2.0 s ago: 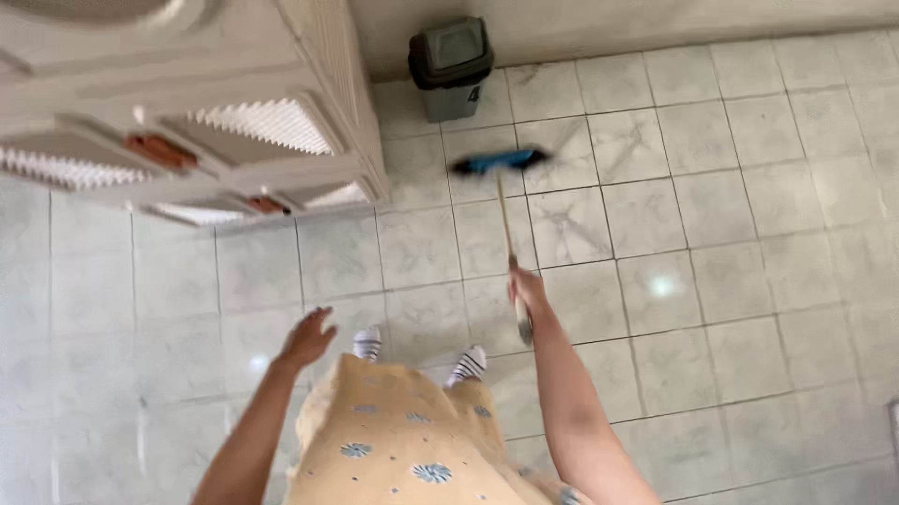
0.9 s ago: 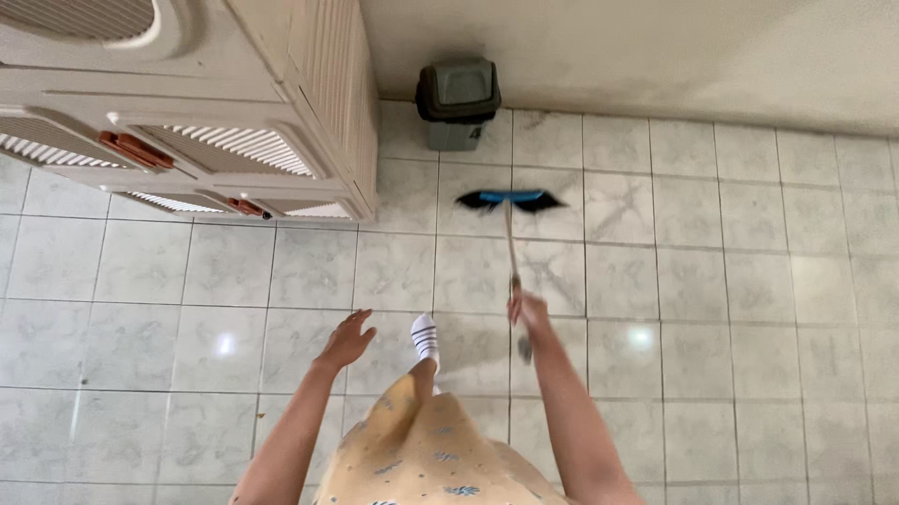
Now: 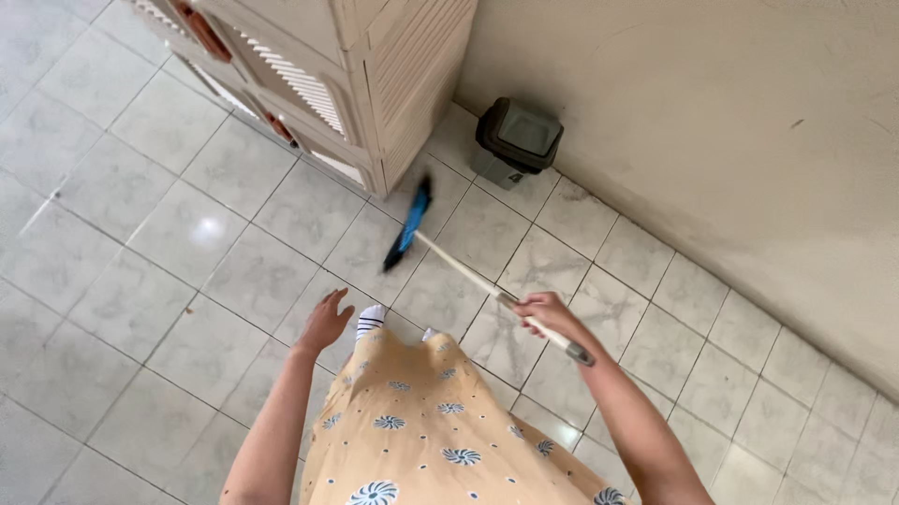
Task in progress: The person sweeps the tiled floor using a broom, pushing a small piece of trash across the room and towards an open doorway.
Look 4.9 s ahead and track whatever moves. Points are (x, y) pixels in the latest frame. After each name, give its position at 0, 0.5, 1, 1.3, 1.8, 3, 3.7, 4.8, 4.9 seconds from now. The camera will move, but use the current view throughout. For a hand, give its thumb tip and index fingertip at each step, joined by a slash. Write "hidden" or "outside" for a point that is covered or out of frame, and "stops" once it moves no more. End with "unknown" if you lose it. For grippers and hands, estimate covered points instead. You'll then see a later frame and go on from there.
blue-headed broom with white handle: (466, 272) (498, 294) (276, 412) (149, 498) outside outside outside outside outside
left hand: (351, 310)/(343, 291) (347, 340)/(333, 323) (215, 447)/(198, 436) outside outside outside outside outside outside
right hand: (515, 309)/(516, 311) (558, 332)/(561, 328) (331, 422)/(338, 408) (200, 489)/(203, 470) (38, 498)/(47, 487) outside outside outside outside

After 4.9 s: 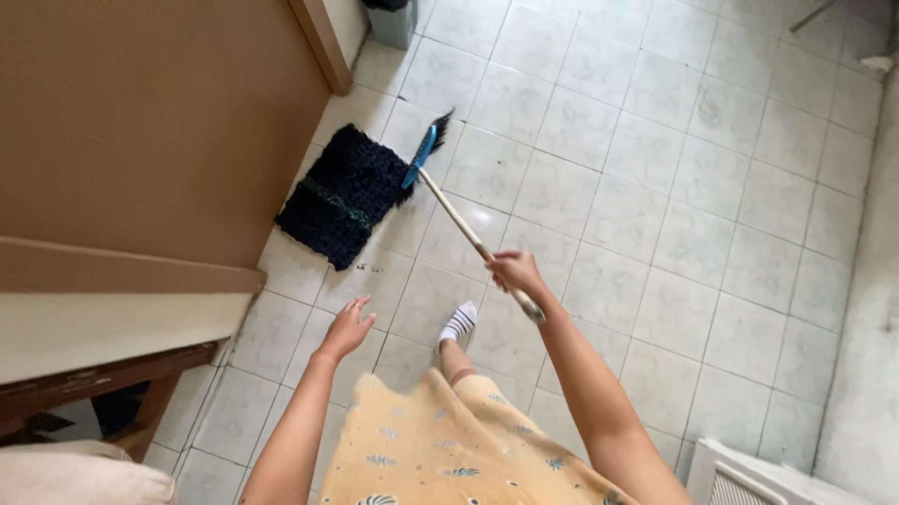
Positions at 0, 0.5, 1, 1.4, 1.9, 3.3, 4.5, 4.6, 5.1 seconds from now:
blue-headed broom with white handle: (462, 226) (535, 279) (604, 350) (517, 163) (401, 47) (451, 26) (419, 36) (426, 43) (589, 150)
left hand: (372, 315)/(365, 296) (423, 255)/(419, 240) (469, 225)/(467, 208) (427, 190)/(421, 175) (368, 137)/(362, 125) (381, 103)/(376, 93) (392, 102)/(386, 93) (394, 102)/(388, 93) (454, 77)/(452, 65)
right hand: (488, 262)/(489, 260) (578, 346)/(575, 364) (599, 411)/(601, 418) (541, 219)/(538, 225) (431, 70)/(434, 76) (470, 66)/(469, 71) (453, 71)/(454, 77) (457, 74)/(457, 82) (599, 186)/(597, 194)

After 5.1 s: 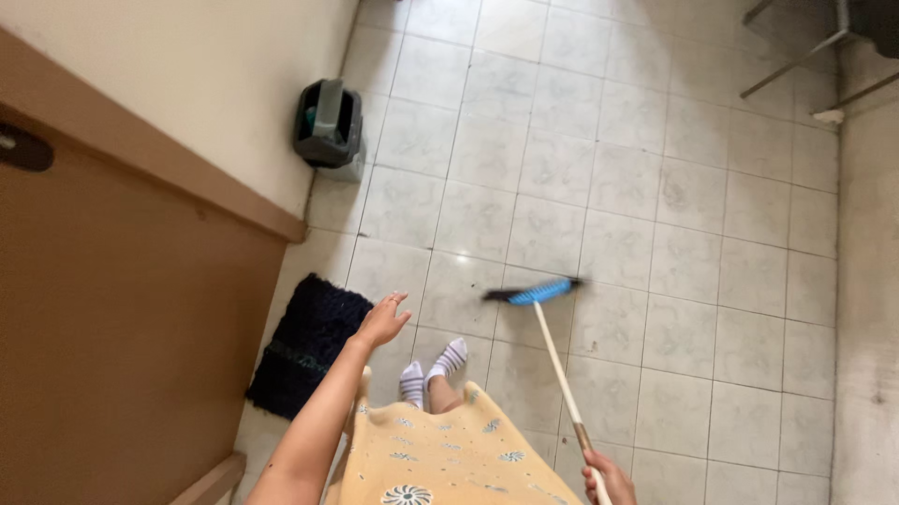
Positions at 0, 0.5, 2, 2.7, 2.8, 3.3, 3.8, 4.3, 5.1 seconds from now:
blue-headed broom with white handle: (565, 386) (527, 291) (554, 265) (544, 254) (566, 298) (565, 230) (427, 33) (482, 82) outside
left hand: (409, 313)/(405, 292) (414, 291)/(409, 271) (416, 258)/(412, 240) (401, 180)/(398, 166) (414, 177)/(411, 163) (403, 165)/(401, 153) (380, 142)/(374, 132) (406, 110)/(398, 103) (420, 56)/(415, 50)
right hand: (583, 446)/(581, 444) (553, 358)/(552, 351) (575, 329)/(578, 323) (579, 304)/(570, 316) (587, 347)/(585, 353) (570, 268)/(577, 272) (457, 66)/(457, 71) (527, 117)/(532, 128) (527, 30)/(525, 42)

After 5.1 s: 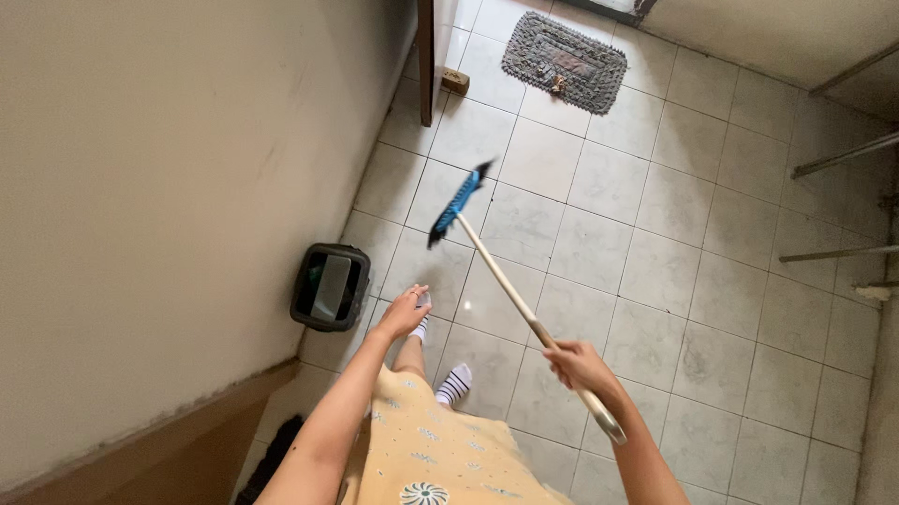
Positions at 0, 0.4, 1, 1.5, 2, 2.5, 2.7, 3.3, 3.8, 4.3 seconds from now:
blue-headed broom with white handle: (508, 288) (437, 201) (606, 401) (487, 245) (481, 208) (594, 393) (601, 394) (433, 235) (503, 217) (697, 343)
left hand: (426, 311)/(422, 292) (396, 264)/(392, 247) (442, 245)/(444, 229) (421, 241)/(422, 225) (410, 237)/(410, 222) (458, 234)/(461, 218) (456, 231)/(459, 215) (430, 219)/(429, 205) (475, 188)/(473, 175) (553, 176)/(552, 165)
right hand: (545, 352)/(542, 353) (470, 234)/(466, 232) (610, 436)/(610, 438) (510, 311)/(514, 300) (505, 258)/(504, 256) (590, 444)/(590, 448) (594, 446)/(595, 446) (452, 277)/(452, 282) (523, 249)/(520, 247) (695, 355)/(689, 360)

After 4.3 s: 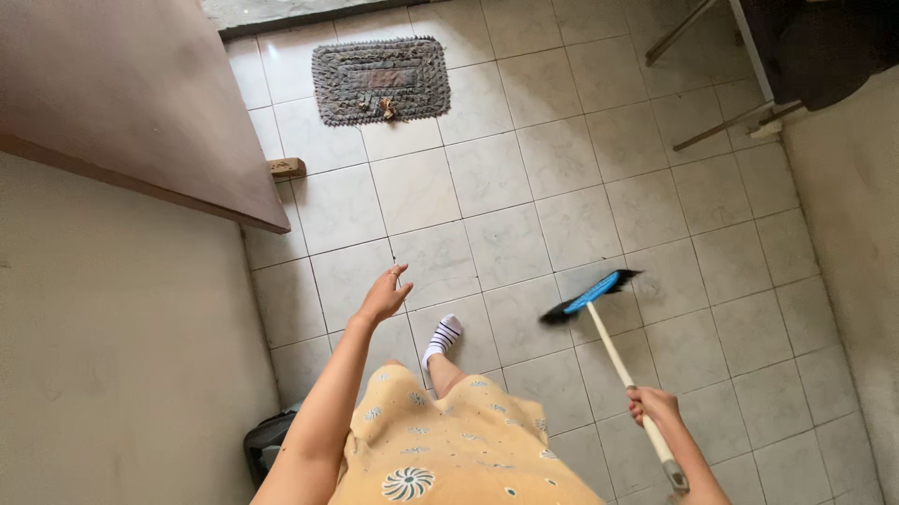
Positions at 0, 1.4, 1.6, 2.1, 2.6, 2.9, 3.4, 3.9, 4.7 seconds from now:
blue-headed broom with white handle: (622, 372) (528, 255) (593, 287) (511, 189) (444, 100) (572, 195) (638, 201) (462, 52) (306, 53)
left hand: (410, 287)/(404, 268) (389, 199)/(384, 184) (398, 184)/(395, 170) (381, 173)/(378, 159) (394, 144)/(389, 132) (437, 128)/(432, 116) (460, 105)/(456, 94) (402, 114)/(393, 106) (280, 116)/(277, 110)
right hand: (625, 389)/(623, 391) (543, 288)/(546, 286) (596, 302)/(596, 306) (517, 215)/(521, 215) (457, 123)/(459, 124) (587, 222)/(588, 225) (643, 221)/(644, 226) (491, 80)/(485, 92) (358, 90)/(353, 96)

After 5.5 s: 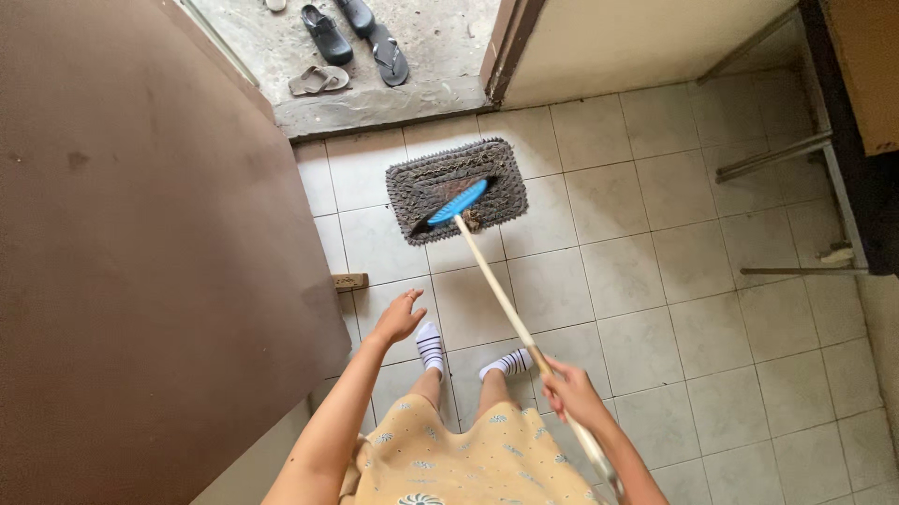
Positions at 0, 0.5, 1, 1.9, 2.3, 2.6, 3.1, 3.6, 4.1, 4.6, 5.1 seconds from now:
blue-headed broom with white handle: (508, 310) (589, 366) (608, 348) (483, 266) (512, 244) (597, 294) (509, 219) (655, 274) (511, 230) (588, 252) (456, 193)
gray woven doormat: (457, 191) (479, 192) (479, 192) (484, 168) (491, 144) (497, 138) (497, 138) (497, 138) (497, 138) (453, 176) (432, 170)
left hand: (423, 308)/(419, 289) (449, 309)/(445, 288) (470, 314)/(466, 294) (440, 283)/(434, 266) (446, 256)/(438, 241) (453, 246)/(445, 230) (445, 245)/(435, 228) (463, 239)/(456, 221) (449, 231)/(440, 214) (418, 224)/(411, 209) (383, 190)/(378, 175)
right hand: (545, 380)/(542, 356) (630, 425)/(625, 414) (647, 432)/(641, 413) (505, 309)/(505, 302) (528, 262)/(526, 264) (605, 311)/(606, 311) (522, 236)/(519, 237) (651, 282)/(654, 283) (521, 245)/(520, 245) (591, 263)/(594, 262) (469, 217)/(471, 213)

